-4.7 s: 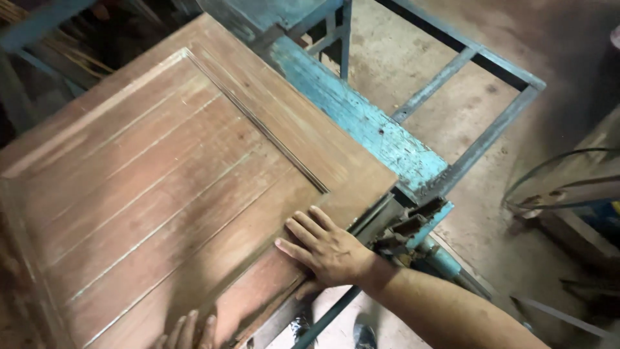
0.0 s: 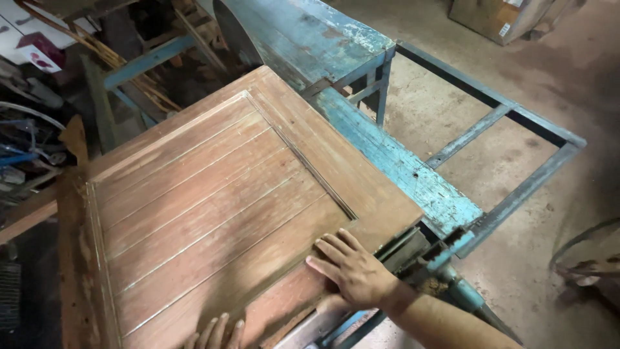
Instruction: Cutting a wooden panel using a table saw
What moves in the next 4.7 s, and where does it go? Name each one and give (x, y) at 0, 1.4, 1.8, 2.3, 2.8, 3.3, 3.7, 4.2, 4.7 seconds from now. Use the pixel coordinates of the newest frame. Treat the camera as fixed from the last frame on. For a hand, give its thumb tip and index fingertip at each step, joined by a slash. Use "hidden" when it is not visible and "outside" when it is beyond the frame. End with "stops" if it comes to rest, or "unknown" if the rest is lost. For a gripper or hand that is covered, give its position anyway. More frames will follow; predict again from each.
wooden door panel: (221, 221) (201, 226) stops
blue sliding saw carriage with screw clamp: (412, 184) (402, 196) stops
left hand: (237, 337)/(240, 323) (244, 329)/(240, 322) (242, 332)/(241, 322) (250, 342)/(240, 321) (240, 337)/(241, 320) (263, 348)/(239, 321) outside/(239, 320) outside/(238, 320) (234, 333)/(240, 316)
right hand: (323, 308)/(309, 260) (322, 240)/(326, 238) stops

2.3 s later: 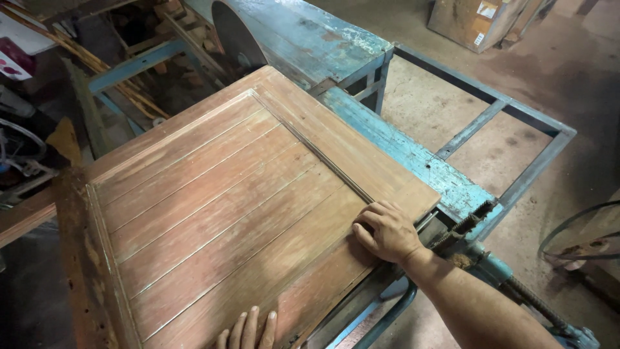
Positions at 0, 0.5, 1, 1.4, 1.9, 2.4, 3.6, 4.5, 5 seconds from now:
left hand: (283, 335)/(272, 314) (273, 330)/(273, 312) (297, 341)/(272, 313) (299, 343)/(272, 312) (299, 342)/(272, 312) (268, 326)/(273, 308) (264, 323)/(272, 308) stops

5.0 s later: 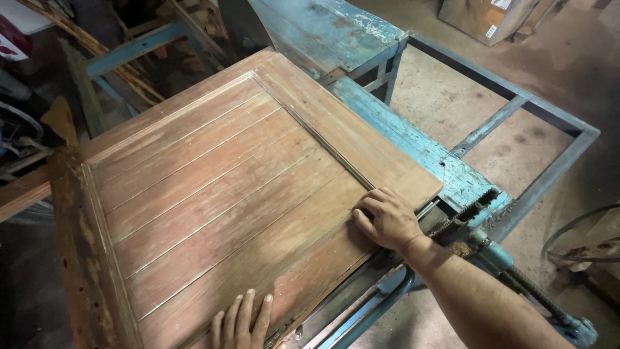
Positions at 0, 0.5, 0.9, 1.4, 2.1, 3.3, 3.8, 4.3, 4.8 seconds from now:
left hand: (258, 310)/(269, 297) (262, 311)/(270, 297) (266, 309)/(272, 297) (288, 322)/(269, 296) (285, 322)/(271, 295) (296, 329)/(272, 295) (273, 308)/(275, 294) (269, 307)/(273, 295) (298, 326)/(272, 294)

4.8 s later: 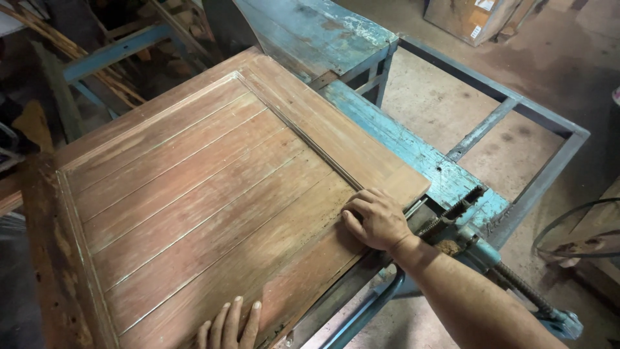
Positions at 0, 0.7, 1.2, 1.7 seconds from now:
left hand: (285, 335)/(257, 303) (269, 329)/(257, 304) (254, 322)/(258, 304) (267, 327)/(258, 304)

